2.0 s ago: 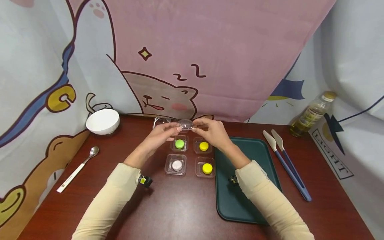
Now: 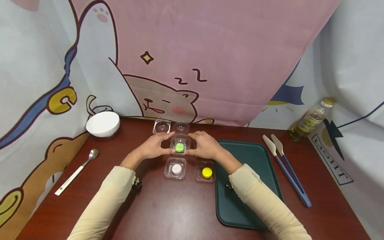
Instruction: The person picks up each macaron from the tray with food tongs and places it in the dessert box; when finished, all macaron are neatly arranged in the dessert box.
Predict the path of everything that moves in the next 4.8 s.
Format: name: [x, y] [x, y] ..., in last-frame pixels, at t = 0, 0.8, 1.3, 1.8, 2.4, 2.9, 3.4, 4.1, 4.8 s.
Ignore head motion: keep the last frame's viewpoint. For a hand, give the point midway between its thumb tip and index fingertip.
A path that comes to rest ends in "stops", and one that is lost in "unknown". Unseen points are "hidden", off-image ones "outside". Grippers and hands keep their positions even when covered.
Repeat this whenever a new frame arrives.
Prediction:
left hand: [178, 141] [178, 145] [178, 145] [178, 146] [178, 146] [174, 143] [159, 128] [155, 129] [159, 130]
right hand: [191, 144] [189, 147] [189, 147] [189, 148] [189, 149] [192, 146] [204, 143] [211, 149] [211, 149]

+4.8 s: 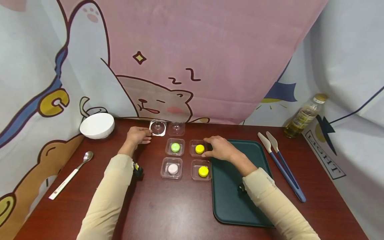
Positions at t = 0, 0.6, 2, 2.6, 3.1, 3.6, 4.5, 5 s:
clear domed plastic lid: [157, 127] [156, 129] [190, 127] [201, 128] [203, 128] [203, 126] [202, 127] [202, 133]
left hand: [154, 131] [152, 133] [185, 129] [198, 128] [201, 130] [204, 126] [201, 126] [203, 131]
right hand: [207, 148] [206, 148] [207, 148] [208, 127] [211, 130] [213, 128] [212, 130] [212, 134]

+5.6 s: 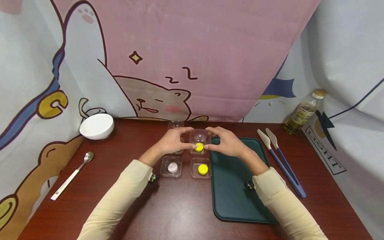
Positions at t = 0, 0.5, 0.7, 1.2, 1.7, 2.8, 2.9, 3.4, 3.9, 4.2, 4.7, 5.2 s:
left hand: [199, 138] [198, 140] [198, 141] [197, 143] [197, 145] [196, 146] [196, 146] [196, 145] [187, 132] [174, 125] [172, 131] [173, 133]
right hand: [209, 138] [209, 142] [208, 143] [207, 145] [207, 146] [207, 147] [207, 146] [208, 146] [211, 145] [211, 151] [210, 164] [209, 169]

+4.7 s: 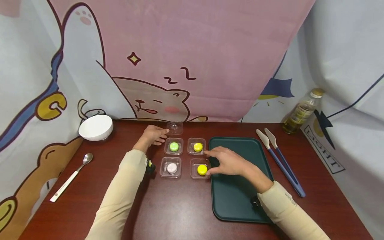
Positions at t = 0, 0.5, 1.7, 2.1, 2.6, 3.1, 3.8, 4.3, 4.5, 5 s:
clear domed plastic lid: [175, 128] [175, 128] [186, 126] [191, 130] [194, 136] [198, 139] [203, 137] [203, 140] [203, 142] [200, 148]
left hand: [171, 131] [172, 133] [181, 131] [185, 135] [188, 140] [193, 142] [201, 142] [202, 144] [201, 144] [200, 148]
right hand: [209, 164] [208, 169] [208, 169] [208, 169] [208, 169] [211, 148] [216, 136] [216, 137] [214, 141] [213, 149]

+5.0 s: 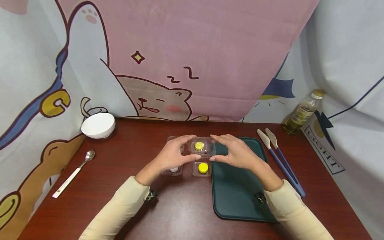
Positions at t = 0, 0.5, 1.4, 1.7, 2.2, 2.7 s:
clear domed plastic lid: [203, 147] [202, 156] [201, 165] stops
left hand: [202, 147] [200, 155] [199, 167] stops
right hand: [215, 148] [213, 158] [212, 167] stops

